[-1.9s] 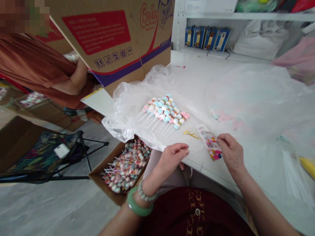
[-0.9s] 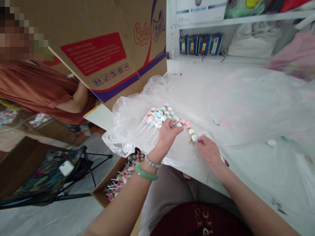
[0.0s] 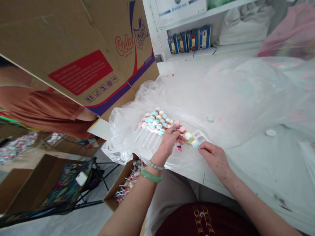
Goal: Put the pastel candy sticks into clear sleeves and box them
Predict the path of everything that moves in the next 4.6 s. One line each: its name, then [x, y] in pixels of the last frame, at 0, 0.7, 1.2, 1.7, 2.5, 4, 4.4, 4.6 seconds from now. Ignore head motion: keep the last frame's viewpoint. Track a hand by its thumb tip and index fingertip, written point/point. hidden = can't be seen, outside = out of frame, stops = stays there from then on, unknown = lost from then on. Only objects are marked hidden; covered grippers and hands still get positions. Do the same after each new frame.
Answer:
pastel marshmallow candy stick: [188, 136] [181, 147] [181, 150] [182, 149] [173, 146] [175, 141] [180, 152] [176, 155]
clear printed candy sleeve: [178, 139] [170, 145] [175, 152] [180, 152] [175, 153] [177, 158] [162, 148] [160, 146]
left hand: [185, 129]/[183, 129] [176, 139]/[176, 137] [177, 141]/[179, 140] [179, 142]/[181, 144] [171, 143]/[175, 144] [174, 149]/[176, 153] [157, 145]/[159, 146] [156, 144]/[158, 145]
right hand: [201, 150]/[201, 154] [195, 158]/[195, 163] [193, 159]/[195, 163] [192, 156]/[192, 160] [184, 157]/[185, 161] [183, 155]/[186, 158] [195, 164]/[196, 168] [194, 167]/[191, 169]

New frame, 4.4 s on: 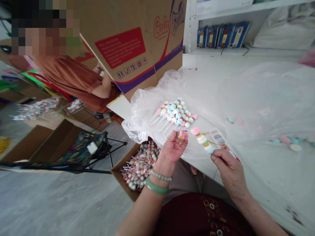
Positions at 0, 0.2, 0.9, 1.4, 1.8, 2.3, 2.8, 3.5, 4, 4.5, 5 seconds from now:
pastel marshmallow candy stick: [202, 140] [198, 142] [195, 147] [194, 145] [193, 144] [194, 145] [195, 146] [192, 146] [194, 145] [192, 147] [195, 145]
clear printed candy sleeve: [179, 134] [178, 132] [183, 136] [189, 136] [185, 132] [184, 135] stops
left hand: [175, 131]/[178, 133] [174, 130]/[177, 131] [188, 134]/[190, 134] [191, 136]/[198, 141] [182, 127]/[188, 129] [184, 130]/[190, 133] [183, 131]/[187, 135] [183, 131]/[191, 136] stops
right hand: [213, 156]/[212, 159] [212, 158]/[208, 159] [203, 160]/[204, 164] [200, 158]/[203, 161] [201, 158]/[204, 161] [203, 157]/[206, 160] [207, 157]/[205, 159] [203, 158]/[202, 162] [202, 158]/[203, 162] [199, 161]/[202, 164] [206, 156]/[205, 162]

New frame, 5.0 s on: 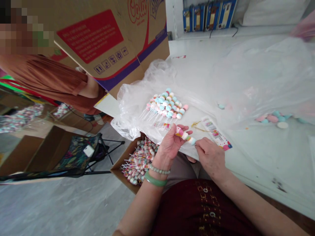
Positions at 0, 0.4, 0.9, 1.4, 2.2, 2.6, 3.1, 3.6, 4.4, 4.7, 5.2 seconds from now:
pastel marshmallow candy stick: [186, 136] [182, 136] [185, 137] [184, 134] [179, 127] [176, 130] [183, 127] [190, 128] [196, 127] [197, 128] [199, 188]
clear printed candy sleeve: [172, 128] [170, 128] [172, 128] [180, 130] [177, 126] [175, 130] [182, 126] [190, 126] [196, 126] [198, 127] [201, 192]
gold twist tie: hidden hidden hidden hidden hidden hidden hidden [203, 129] [191, 136] [193, 139] [186, 140]
left hand: [174, 123]/[182, 128] [167, 122]/[174, 120] [174, 124]/[182, 128] [181, 127]/[189, 133] [194, 131]/[195, 135] [189, 130]/[194, 130] [194, 140]/[195, 148] [188, 138]/[186, 143] [193, 137]/[191, 144] [193, 137]/[191, 145] [184, 162]/[182, 167]
right hand: [197, 145]/[196, 150] [194, 146]/[193, 151] [195, 146]/[198, 149] [191, 144]/[194, 147] [195, 139]/[192, 143] [190, 140]/[186, 137] [195, 138]/[195, 133] [210, 131]/[207, 131] [194, 140]/[187, 137] [192, 142]/[193, 134] [189, 163]/[187, 167]

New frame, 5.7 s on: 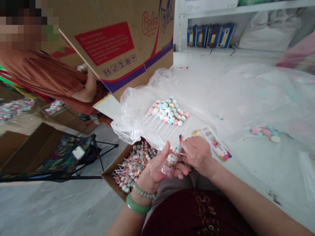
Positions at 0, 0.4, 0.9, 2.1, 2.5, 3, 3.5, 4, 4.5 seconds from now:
pastel marshmallow candy stick: [172, 161] [166, 165] [135, 165] hidden hidden hidden hidden hidden hidden
clear printed candy sleeve: [170, 163] [165, 165] [135, 165] hidden hidden hidden hidden hidden hidden
gold twist tie: [181, 147] [177, 170] hidden hidden hidden hidden hidden hidden hidden
pastel marshmallow candy stick: [184, 119] [184, 119] [184, 119] [184, 120] [191, 121] [182, 143] [184, 143] [180, 148] [180, 146]
clear printed candy sleeve: hidden hidden [213, 138] [163, 146] [166, 143] [160, 135] [163, 133] [163, 137] [167, 136]
left hand: [174, 143]/[183, 155] [171, 170]/[173, 165] [140, 164]/[138, 159] [164, 140]/[163, 142] [164, 135]/[165, 140] [156, 131]/[157, 132] [160, 130]/[162, 131] [162, 130]/[166, 134] [171, 134]/[172, 134]
right hand: [181, 149]/[185, 154] [177, 167]/[179, 169] [220, 142]/[222, 140] [179, 131]/[179, 134] [196, 129]/[196, 132] [198, 158]/[197, 161] [198, 157]/[198, 161] [195, 160]/[195, 163] [193, 159]/[193, 163]

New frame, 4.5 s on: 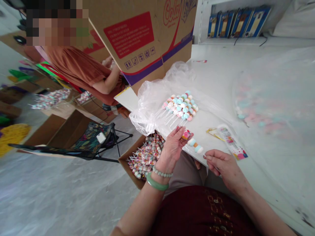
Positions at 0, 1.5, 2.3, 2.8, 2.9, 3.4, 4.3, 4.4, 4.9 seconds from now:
left hand: [185, 129]/[185, 129] [185, 132]/[188, 134] [187, 133]/[188, 131] [183, 128]/[187, 129] [183, 129]/[188, 131] [187, 131]/[190, 134] [183, 128]/[190, 130] [184, 128]/[191, 130] [187, 129]/[194, 134]
right hand: [206, 156]/[205, 161] [206, 156]/[208, 159] [202, 157]/[202, 162] [203, 157]/[203, 159] [205, 157]/[205, 158] [202, 157]/[201, 160] [200, 159]/[198, 162] [199, 159]/[198, 163] [205, 158]/[204, 164]

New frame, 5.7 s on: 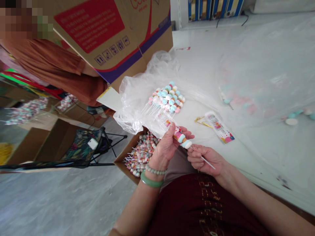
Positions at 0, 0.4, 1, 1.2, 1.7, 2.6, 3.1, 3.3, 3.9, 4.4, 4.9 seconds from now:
pastel marshmallow candy stick: [182, 138] [183, 138] [183, 140] [184, 137] [184, 137] [182, 137] [182, 128] [181, 129] [184, 127] [182, 130] [182, 130]
clear printed candy sleeve: [169, 125] [168, 126] [170, 126] [170, 125] [170, 124] [169, 124] [177, 121] [176, 123] [181, 123] [178, 127] [178, 126]
left hand: [173, 122]/[184, 130] [173, 123]/[184, 129] [175, 125]/[185, 130] [175, 124]/[180, 124] [176, 124]/[179, 123] [177, 125]/[181, 128] [186, 129]/[190, 130] [176, 123]/[183, 122] [187, 126]/[193, 128] [177, 120]/[180, 120] [176, 118]/[180, 118]
right hand: [192, 152]/[193, 152] [191, 151]/[193, 153] [190, 151]/[193, 154] [191, 149]/[194, 154] [191, 148]/[194, 154] [192, 147]/[194, 151] [191, 142]/[191, 144] [192, 142]/[192, 144] [194, 140]/[192, 143] [195, 141]/[194, 147] [190, 143]/[189, 147]

